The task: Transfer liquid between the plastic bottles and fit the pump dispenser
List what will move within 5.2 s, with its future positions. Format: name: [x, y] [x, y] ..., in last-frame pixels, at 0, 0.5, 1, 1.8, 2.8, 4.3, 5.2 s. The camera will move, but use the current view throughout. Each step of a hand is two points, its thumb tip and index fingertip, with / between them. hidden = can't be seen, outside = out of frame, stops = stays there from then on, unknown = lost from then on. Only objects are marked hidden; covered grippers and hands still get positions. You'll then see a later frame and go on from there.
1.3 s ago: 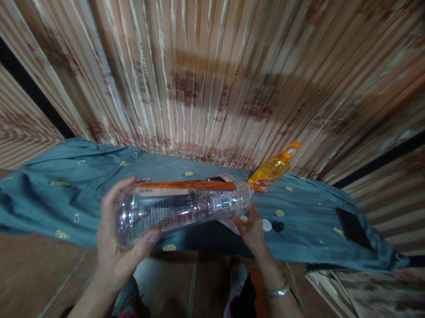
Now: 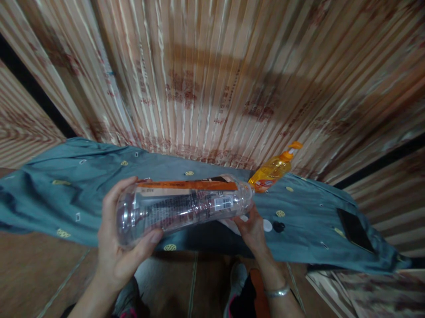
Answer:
left hand: [158, 227]/[131, 178] [162, 225]/[133, 175] [163, 226]/[135, 175] [161, 225]/[133, 176] [163, 226]/[134, 174] [157, 234]/[123, 180] [160, 230]/[128, 177]

